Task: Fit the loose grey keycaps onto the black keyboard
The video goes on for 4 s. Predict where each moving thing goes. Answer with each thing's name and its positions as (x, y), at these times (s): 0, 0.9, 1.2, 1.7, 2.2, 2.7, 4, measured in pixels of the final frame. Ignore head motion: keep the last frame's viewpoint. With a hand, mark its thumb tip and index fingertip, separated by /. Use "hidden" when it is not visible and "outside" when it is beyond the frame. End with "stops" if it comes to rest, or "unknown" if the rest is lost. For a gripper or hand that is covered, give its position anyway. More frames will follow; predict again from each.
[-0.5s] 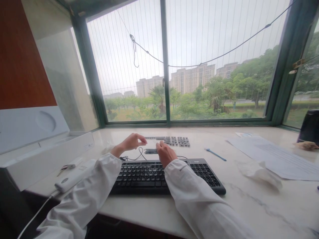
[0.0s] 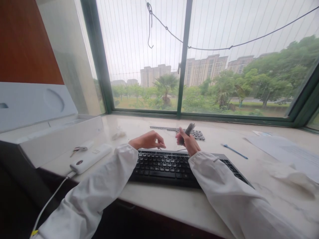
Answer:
dark keycap puller with brush end: (188, 131) (181, 135) (180, 135) (168, 139) (167, 141) (163, 145) (174, 137)
left hand: (166, 148)/(165, 149) (165, 157)/(165, 155) (164, 157)/(165, 155) (164, 157)/(163, 155) (163, 156)/(164, 154) (160, 155)/(159, 153) (167, 151)/(164, 151)
right hand: (179, 128)/(176, 138) (173, 130)/(175, 141) (172, 130)/(174, 141) (159, 138)/(163, 148) (160, 141)/(162, 148) (156, 144)/(159, 149) (168, 135)/(170, 142)

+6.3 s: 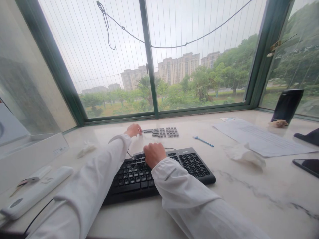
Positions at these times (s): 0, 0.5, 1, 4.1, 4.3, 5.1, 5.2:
dark keycap puller with brush end: (140, 156) (139, 157) (138, 157) (141, 139) (134, 140) (125, 147) (126, 147)
left hand: (141, 134)/(141, 133) (142, 133)/(142, 132) (142, 133)/(142, 132) (119, 169)/(126, 167) (121, 167)/(127, 166) (127, 168)/(127, 164) (127, 168)/(127, 164)
right hand: (148, 154)/(147, 154) (147, 155)/(146, 155) (147, 155)/(146, 155) (132, 137)/(134, 146) (125, 140)/(126, 149) (116, 145)/(120, 153) (117, 145)/(121, 153)

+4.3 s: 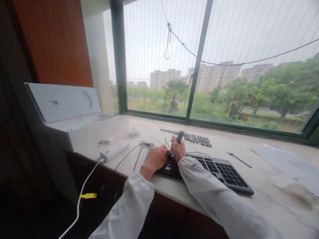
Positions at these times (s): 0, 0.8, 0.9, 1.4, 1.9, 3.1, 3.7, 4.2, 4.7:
dark keycap puller with brush end: (180, 137) (175, 139) (175, 139) (175, 139) (173, 140) (169, 143) (169, 142) (182, 138) (207, 146)
right hand: (173, 135)/(172, 141) (170, 136)/(168, 143) (171, 136)/(169, 143) (171, 136)/(169, 142) (169, 137)/(168, 143) (166, 142)/(167, 146) (165, 143)/(166, 146) (177, 136)/(177, 140) (207, 144)/(207, 144)

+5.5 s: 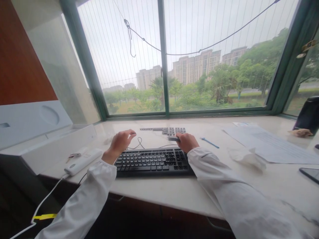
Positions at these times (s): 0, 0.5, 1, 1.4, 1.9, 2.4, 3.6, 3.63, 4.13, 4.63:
small grey keycap: (135, 134) (145, 129) hidden hidden hidden hidden hidden hidden hidden hidden
left hand: (135, 135)/(136, 134) (145, 130)/(146, 130) (151, 129)/(151, 128) (151, 130)/(151, 129) (151, 130)/(151, 129) (151, 130)/(151, 129) (151, 130)/(152, 129) (151, 130)/(152, 129) (151, 129)/(151, 128) (149, 133)/(149, 134)

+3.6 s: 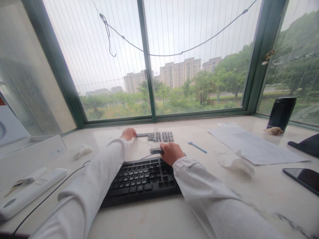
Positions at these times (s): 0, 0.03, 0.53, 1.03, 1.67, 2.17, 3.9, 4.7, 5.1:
dark keycap puller with brush end: (158, 151) (158, 151) (158, 151) (160, 148) (147, 137) hidden (128, 143) (107, 156) (108, 155)
left hand: (136, 136)/(137, 136) (136, 136)/(137, 136) (135, 135)/(135, 135) (130, 143)/(130, 143) (106, 173)/(117, 172) (106, 173)/(115, 172) (111, 172)/(116, 170) stops
right hand: (163, 151)/(163, 151) (163, 151)/(163, 151) (161, 150)/(163, 151) (163, 148)/(164, 149) (137, 138)/(139, 146) unknown

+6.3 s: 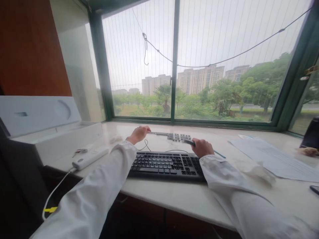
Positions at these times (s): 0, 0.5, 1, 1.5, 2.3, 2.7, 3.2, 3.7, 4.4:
dark keycap puller with brush end: (190, 142) (190, 143) (190, 144) (190, 144) (190, 143) (189, 143) (190, 143) (191, 138) (157, 135)
left hand: (150, 132)/(150, 132) (153, 133)/(152, 134) (155, 134)/(154, 134) (155, 133)/(154, 134) (155, 133)/(154, 134) (158, 129)/(158, 130) (145, 151)/(146, 149) (140, 158)/(143, 154) (141, 157)/(143, 154)
right hand: (193, 143)/(193, 144) (194, 143)/(195, 145) (194, 143)/(195, 146) (195, 144)/(194, 145) (194, 143)/(194, 145) (194, 144)/(193, 145) (193, 143)/(193, 144) (183, 136)/(184, 139) (150, 132)/(149, 138)

